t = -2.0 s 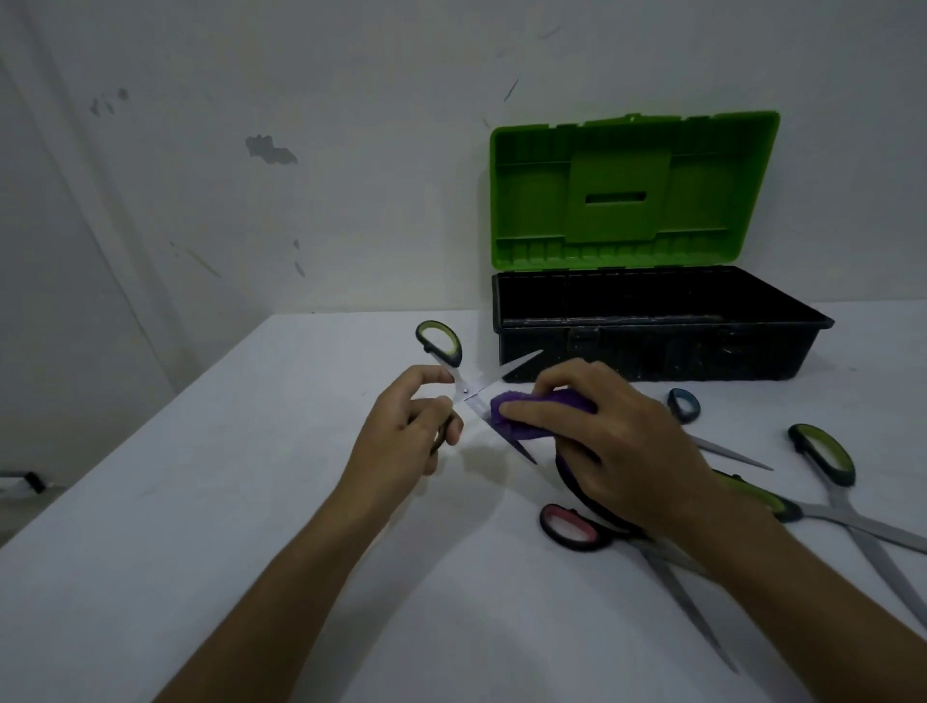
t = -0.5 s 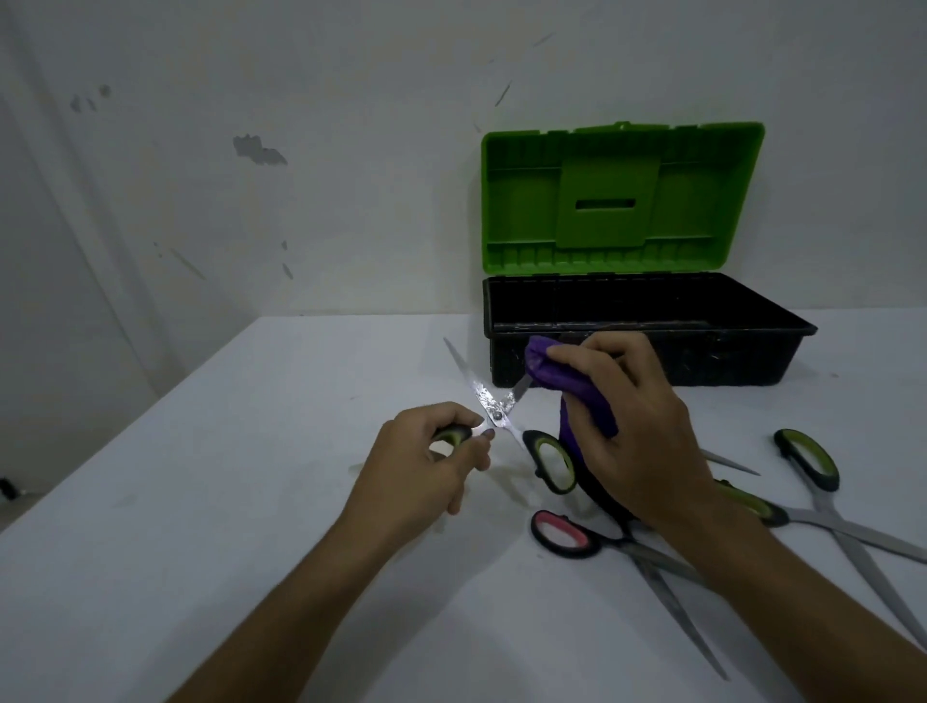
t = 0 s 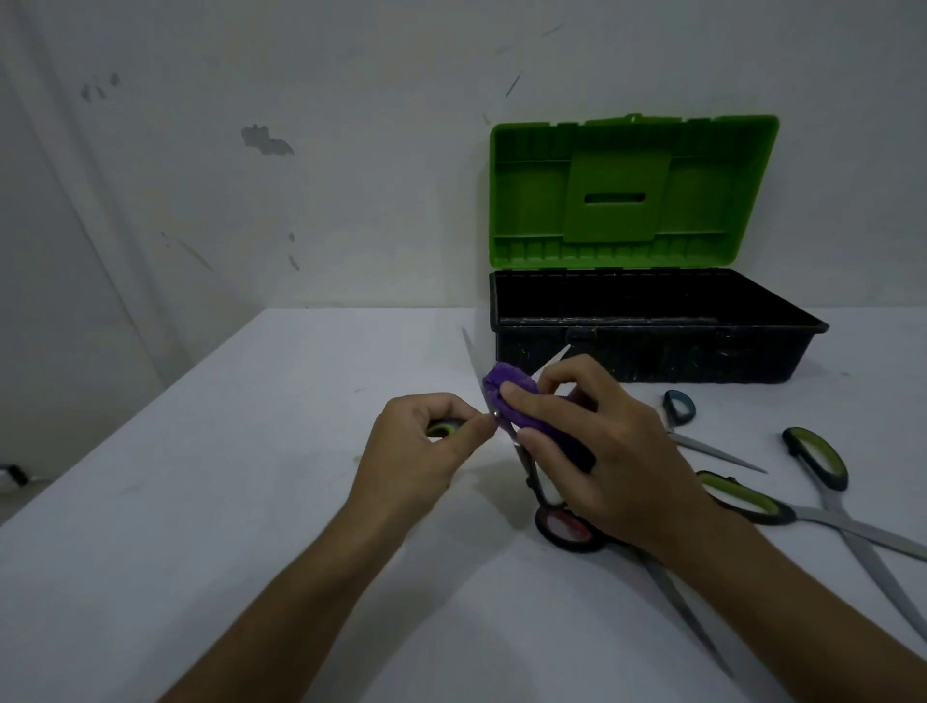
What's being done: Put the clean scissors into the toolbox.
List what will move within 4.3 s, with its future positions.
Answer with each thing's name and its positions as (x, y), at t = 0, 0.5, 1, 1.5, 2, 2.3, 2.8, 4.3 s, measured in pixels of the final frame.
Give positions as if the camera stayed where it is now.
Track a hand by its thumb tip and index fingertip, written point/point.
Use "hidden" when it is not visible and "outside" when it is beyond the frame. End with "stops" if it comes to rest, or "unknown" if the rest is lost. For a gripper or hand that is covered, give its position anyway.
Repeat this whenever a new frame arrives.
small green-handled scissors: (503, 416) (503, 417) (502, 415) (489, 391) (479, 390) (500, 411) (492, 420) (481, 411)
purple cloth: (539, 412) (547, 414) (545, 421) (535, 419) (572, 414) (566, 417) (525, 415) (533, 408)
left hand: (489, 411)/(492, 429) (489, 414)/(488, 434) (493, 408)/(491, 431) (484, 400)/(498, 420) (503, 439)/(471, 399) (517, 450)/(485, 401) (518, 436)/(480, 392) (499, 427)/(455, 396)
right hand: (521, 429)/(510, 385) (535, 417)/(516, 388) (533, 420)/(517, 377) (525, 409)/(526, 377) (565, 391)/(570, 351) (557, 396)/(561, 346) (522, 437)/(498, 382) (522, 392)/(492, 356)

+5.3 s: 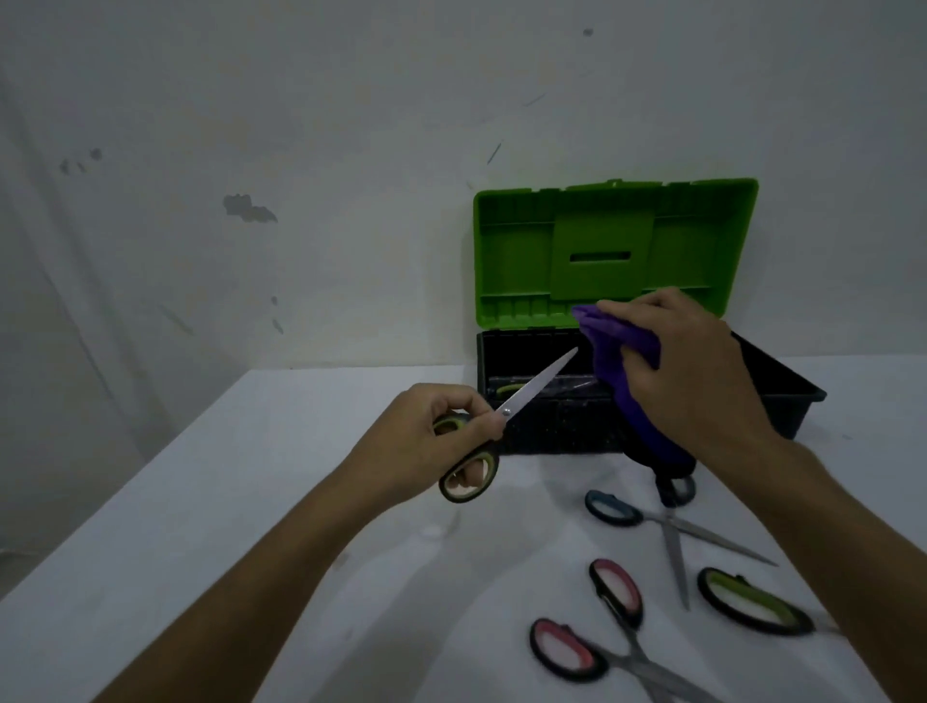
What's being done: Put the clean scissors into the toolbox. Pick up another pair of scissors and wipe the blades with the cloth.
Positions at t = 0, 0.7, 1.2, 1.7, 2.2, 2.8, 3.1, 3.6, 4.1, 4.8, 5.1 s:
small green-handled scissors: (503, 415) (584, 400) hidden hidden hidden hidden hidden hidden hidden hidden hidden
blue-handled scissors: (669, 520) (669, 520) (669, 520) (650, 492) (526, 482) (469, 492) (473, 493) (432, 480) (438, 476) (443, 494) (427, 489)
purple cloth: (626, 370) (699, 375) (754, 430) (813, 483) (642, 443) (528, 504) (545, 531) (493, 536) (507, 505) (507, 512) (554, 510)
left hand: (505, 416)/(496, 436) (582, 397)/(573, 406) (642, 438)/(613, 444) (635, 499)/(629, 496) (522, 494)/(518, 516) (460, 504)/(468, 526) (462, 506)/(470, 530) (418, 491)/(427, 509) (428, 487)/(433, 509) (444, 493)/(443, 510) (418, 492)/(425, 504)
right hand: (624, 343)/(601, 299) (683, 345)/(647, 310) (743, 393)/(729, 366) (798, 414)/(804, 408) (632, 442)/(632, 411) (546, 544)/(507, 468) (564, 545)/(508, 463) (473, 480)/(449, 451) (490, 472)/(466, 427) (496, 501)/(478, 460) (540, 477)/(521, 449)

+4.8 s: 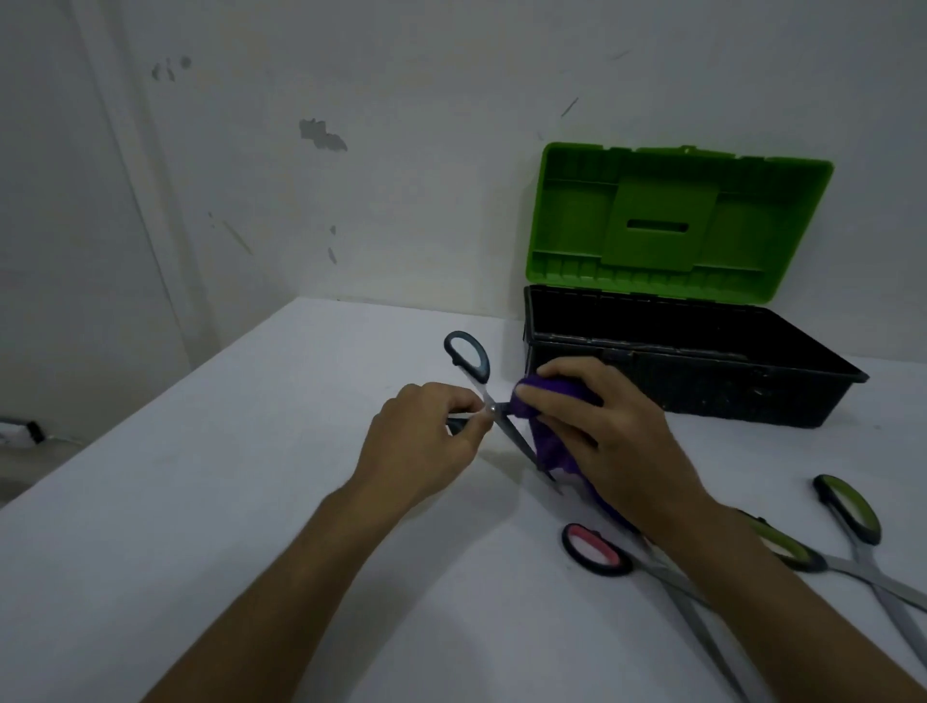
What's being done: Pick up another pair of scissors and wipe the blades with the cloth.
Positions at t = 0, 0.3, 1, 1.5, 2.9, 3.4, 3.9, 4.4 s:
blue-handled scissors: (492, 409) (479, 403) (489, 395) (483, 388) (481, 396) (463, 383) (458, 378) (451, 368)
purple cloth: (555, 428) (592, 439) (563, 436) (573, 430) (521, 458) (513, 460) (509, 467) (499, 468)
left hand: (495, 407)/(491, 423) (470, 403)/(475, 416) (485, 395)/(484, 409) (474, 392)/(484, 372) (453, 404)/(482, 387) (434, 392)/(459, 370) (428, 386)/(456, 366) (423, 382)/(451, 360)
right hand: (546, 416)/(532, 380) (583, 410)/(569, 381) (554, 426)/(540, 393) (570, 409)/(559, 377) (522, 449)/(487, 420) (515, 456)/(475, 430) (511, 468)/(472, 446) (510, 486)/(475, 468)

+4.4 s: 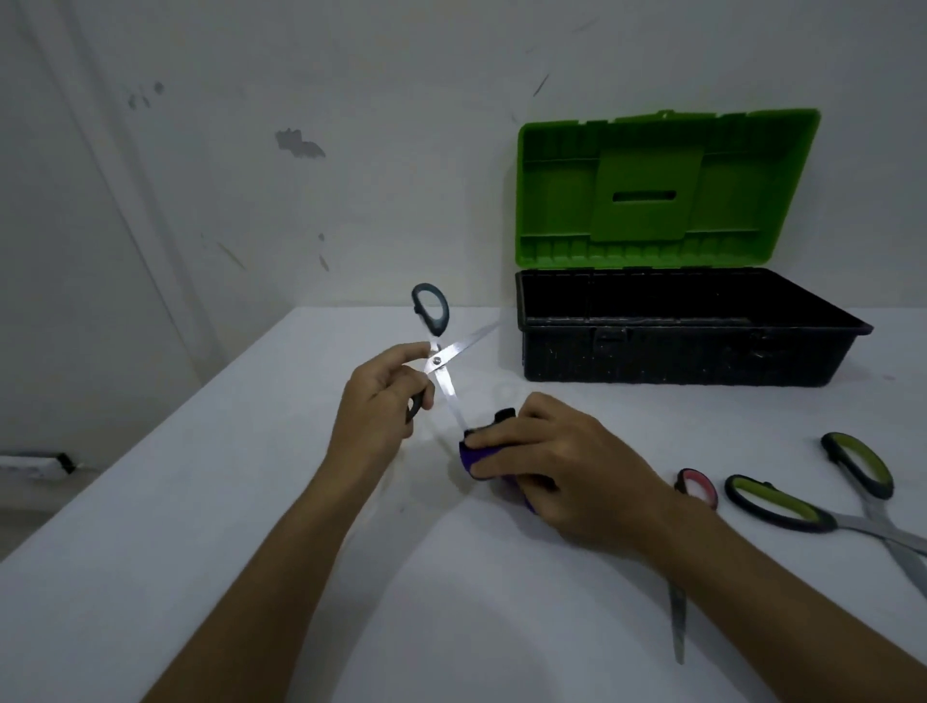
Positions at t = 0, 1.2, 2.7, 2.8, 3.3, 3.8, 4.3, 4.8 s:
blue-handled scissors: (437, 361) (445, 350) (486, 414) (486, 413) (475, 410) (477, 408) (446, 378) (466, 402)
purple cloth: (495, 455) (601, 391) (548, 426) (555, 431) (572, 422) (583, 416) (528, 436) (547, 424)
left hand: (413, 378)/(439, 353) (428, 366)/(440, 368) (486, 415)/(476, 425) (485, 416)/(477, 425) (477, 417)/(467, 427) (476, 417)/(460, 431) (472, 395)/(461, 401) (484, 437)/(455, 398)
right hand: (507, 472)/(470, 457) (614, 353)/(596, 317) (538, 410)/(507, 388) (552, 408)/(526, 375) (580, 386)/(552, 362) (597, 372)/(568, 345) (532, 415)/(508, 391) (556, 401)/(537, 355)

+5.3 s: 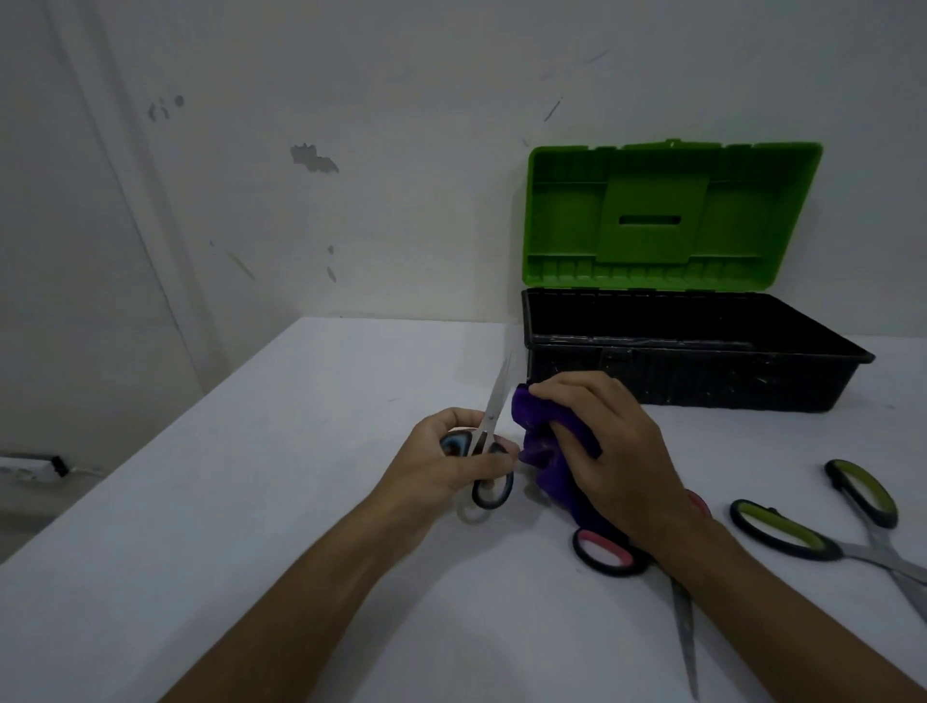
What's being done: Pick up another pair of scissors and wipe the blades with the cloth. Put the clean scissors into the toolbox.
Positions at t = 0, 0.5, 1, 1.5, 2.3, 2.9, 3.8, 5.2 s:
blue-handled scissors: (487, 428) (493, 449) (483, 447) (492, 443) (495, 434) (516, 331) hidden hidden
purple cloth: (552, 449) (534, 460) (524, 464) (543, 442) (543, 449) (660, 388) (754, 383) (640, 442)
left hand: (509, 461)/(492, 426) (527, 475)/(489, 422) (508, 466)/(469, 413) (519, 469)/(473, 414) (507, 463)/(473, 414) (516, 332)/(515, 335) (665, 315)/(642, 327) (590, 358)/(581, 340)
right hand: (556, 429)/(541, 383) (532, 441)/(511, 412) (513, 461)/(496, 422) (537, 440)/(513, 412) (544, 422)/(528, 392) (638, 321)/(619, 292) (714, 331)/(705, 307) (650, 421)/(635, 406)

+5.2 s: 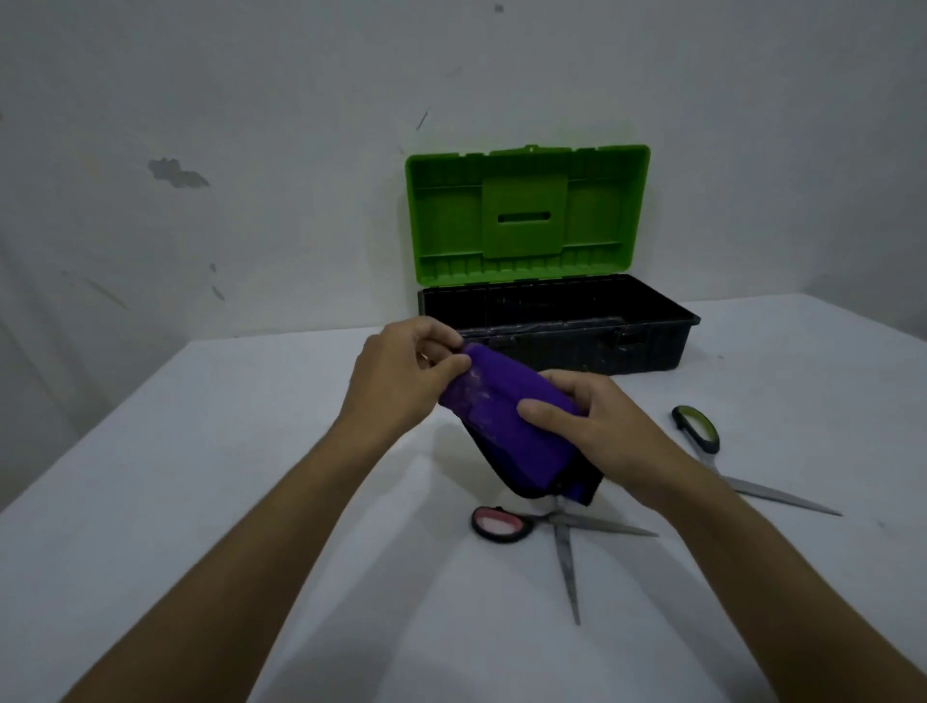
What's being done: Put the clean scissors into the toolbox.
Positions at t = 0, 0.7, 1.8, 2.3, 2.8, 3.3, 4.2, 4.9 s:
red-handled scissors: (559, 517) (552, 526) (406, 432) (403, 443) (413, 454) (412, 453) (429, 452) (403, 443)
purple cloth: (514, 420) (580, 381) (479, 421) (497, 412) (448, 454) (450, 445) (441, 443) (491, 411)
left hand: (466, 353)/(458, 338) (531, 530)/(521, 500) (400, 435)/(408, 462) (401, 446)/(403, 474) (414, 444)/(416, 471) (416, 445)/(415, 467) (417, 454)/(428, 467) (394, 450)/(408, 468)
right hand: (516, 401)/(506, 390) (586, 342)/(583, 342) (470, 446)/(469, 382) (483, 440)/(490, 374) (452, 491)/(429, 427) (454, 473)/(432, 420) (440, 460)/(426, 417) (494, 423)/(474, 388)

